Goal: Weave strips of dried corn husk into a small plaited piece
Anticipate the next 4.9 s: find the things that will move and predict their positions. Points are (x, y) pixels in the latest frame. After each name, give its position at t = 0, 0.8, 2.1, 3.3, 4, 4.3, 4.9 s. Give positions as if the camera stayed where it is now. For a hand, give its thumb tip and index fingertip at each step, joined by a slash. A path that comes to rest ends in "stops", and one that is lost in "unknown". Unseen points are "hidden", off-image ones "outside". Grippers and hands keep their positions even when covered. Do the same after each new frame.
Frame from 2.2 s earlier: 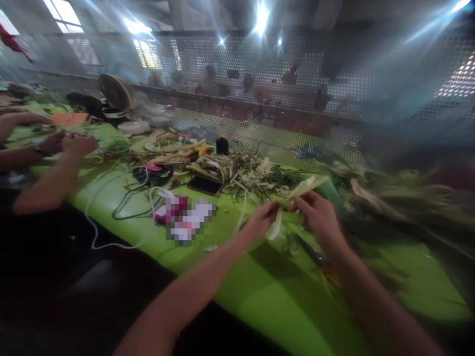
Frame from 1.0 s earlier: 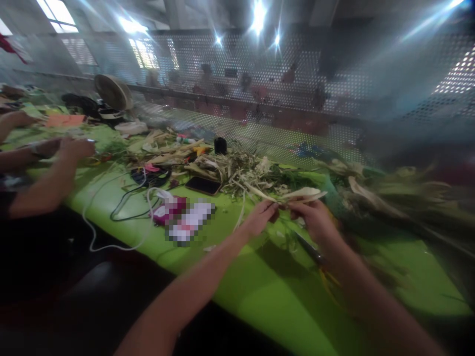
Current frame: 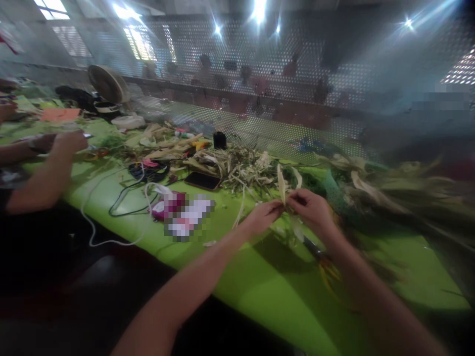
plaited corn husk piece with loose strips: (284, 203) (281, 203) (279, 200) (269, 196) (268, 193) (273, 196) (273, 194)
left hand: (287, 209)/(290, 213) (285, 206)/(278, 214) (277, 200)/(280, 202) (268, 190)/(270, 193) (271, 192)/(275, 191) (276, 196)/(278, 196) (274, 198)/(274, 199)
right hand: (286, 199)/(286, 203) (285, 202)/(278, 199) (284, 203)/(281, 198) (272, 211)/(277, 216) (270, 220)/(258, 216) (278, 209)/(273, 204) (294, 191)/(296, 193)

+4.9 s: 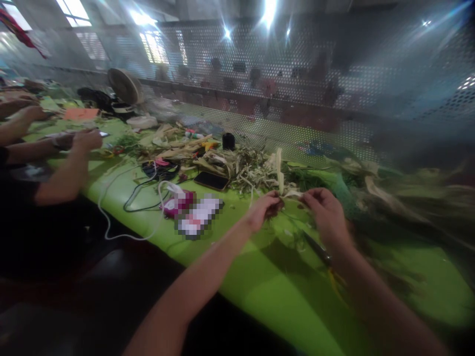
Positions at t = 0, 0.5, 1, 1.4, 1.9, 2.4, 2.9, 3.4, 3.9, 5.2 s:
plaited corn husk piece with loose strips: (283, 196) (284, 196) (284, 194) (289, 198) (279, 197) (282, 198) (289, 204) (282, 201) (289, 201) (283, 202)
left hand: (283, 201)/(283, 201) (288, 200)/(284, 203) (283, 197)/(282, 199) (290, 203)/(289, 206) (283, 197)/(284, 197) (282, 199)/(282, 206) (294, 207)/(292, 209) (280, 197)/(277, 202) (288, 202)/(286, 209) (284, 201)/(283, 204)
right hand: (304, 194)/(306, 196) (302, 199)/(298, 193) (311, 200)/(306, 199) (295, 206)/(292, 204) (287, 213)/(276, 208) (292, 207)/(288, 205) (292, 202)/(295, 203) (294, 207)/(287, 201) (299, 196)/(298, 201) (290, 210)/(284, 205)

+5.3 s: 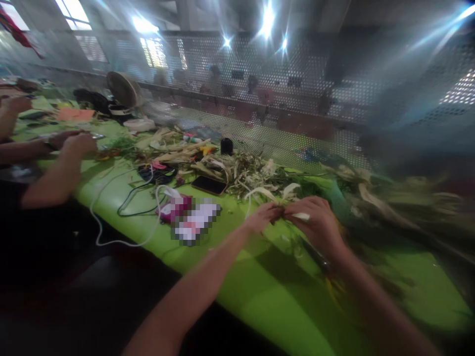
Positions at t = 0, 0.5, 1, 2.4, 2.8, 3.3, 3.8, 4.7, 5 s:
plaited corn husk piece with loose strips: (282, 205) (287, 211) (288, 210) (284, 213) (285, 213) (282, 214) (284, 217) (287, 210) (283, 207)
left hand: (285, 209)/(285, 213) (290, 220)/(289, 229) (288, 216)/(287, 221) (286, 222)/(281, 230) (286, 223)/(284, 228) (281, 214)/(283, 218) (284, 221)/(282, 225) (287, 212)/(289, 222) (283, 211)/(285, 218)

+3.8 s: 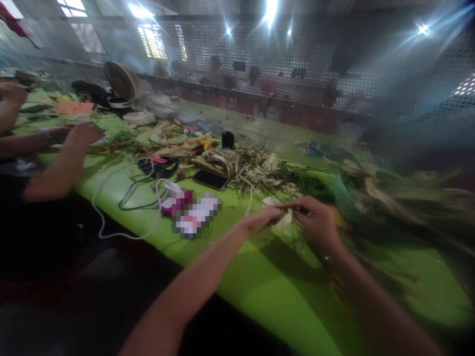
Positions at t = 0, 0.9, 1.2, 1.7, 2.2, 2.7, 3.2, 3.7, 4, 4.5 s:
plaited corn husk piece with loose strips: (286, 212) (289, 205) (285, 202) (287, 201) (288, 202) (288, 203) (283, 201) stops
left hand: (286, 216)/(284, 220) (289, 207)/(290, 217) (285, 205)/(287, 213) (283, 206)/(283, 216) (287, 206)/(288, 213) (285, 205)/(285, 213) (283, 202)/(285, 209) (283, 199)/(287, 204) (284, 200)/(286, 198) (283, 195)/(284, 203)
right hand: (293, 209)/(286, 207) (294, 207)/(290, 205) (288, 209)/(287, 206) (291, 207)/(290, 206) (293, 210)/(295, 210) (291, 206)/(298, 202) (290, 207)/(287, 205) (284, 211)/(283, 207) (286, 213)/(280, 210) (292, 204)/(292, 198)

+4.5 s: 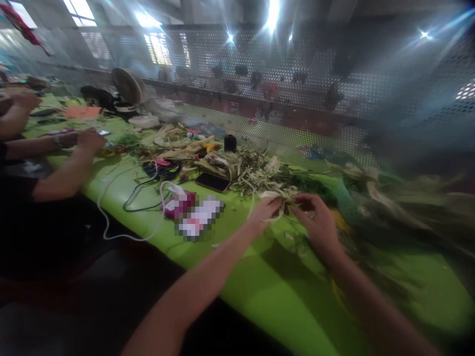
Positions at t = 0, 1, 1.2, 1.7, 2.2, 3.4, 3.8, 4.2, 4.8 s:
plaited corn husk piece with loose strips: (285, 203) (291, 206) (294, 209) (296, 214) (283, 217) (288, 204) (285, 205) (289, 207) (295, 213)
left hand: (285, 198)/(287, 206) (288, 210)/(291, 211) (291, 213)/(294, 217) (296, 216)/(298, 221) (296, 222)/(296, 219) (285, 198)/(290, 205) (284, 198)/(285, 203) (289, 202)/(287, 212) (299, 224)/(300, 223)
right hand: (294, 207)/(295, 201) (297, 202)/(294, 203) (296, 204)/(298, 208) (301, 200)/(307, 205) (289, 214)/(286, 213) (294, 206)/(297, 206) (292, 209)/(293, 211) (294, 207)/(293, 203) (294, 207)/(299, 209)

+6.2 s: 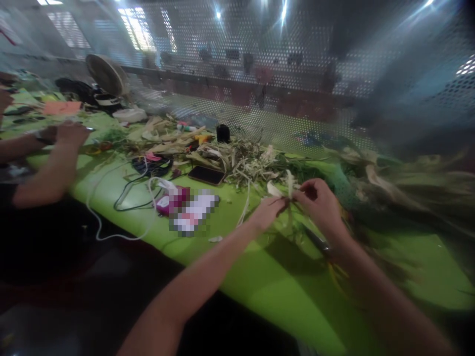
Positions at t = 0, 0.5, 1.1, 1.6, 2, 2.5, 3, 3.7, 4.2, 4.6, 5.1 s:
plaited corn husk piece with loose strips: (289, 198) (287, 196) (290, 195) (287, 195) (285, 196) (287, 202) (280, 195) (279, 195) (284, 195) (289, 202) (284, 205)
left hand: (288, 199)/(286, 212) (286, 198)/(291, 190) (284, 198)/(286, 196) (285, 195)/(285, 199) (283, 197)/(285, 203) (290, 205)/(290, 209) (281, 190)/(280, 198) (282, 192)/(282, 194) (284, 193)/(283, 199) (292, 207)/(293, 210) (288, 211)/(287, 214)
right hand: (294, 192)/(300, 190) (288, 197)/(290, 201) (291, 194)/(294, 198) (290, 195)/(289, 194) (289, 196)/(288, 195) (288, 197)/(292, 199) (284, 200)/(288, 204) (282, 201)/(283, 207) (289, 194)/(290, 196) (289, 197)/(292, 200) (285, 203)/(283, 204)

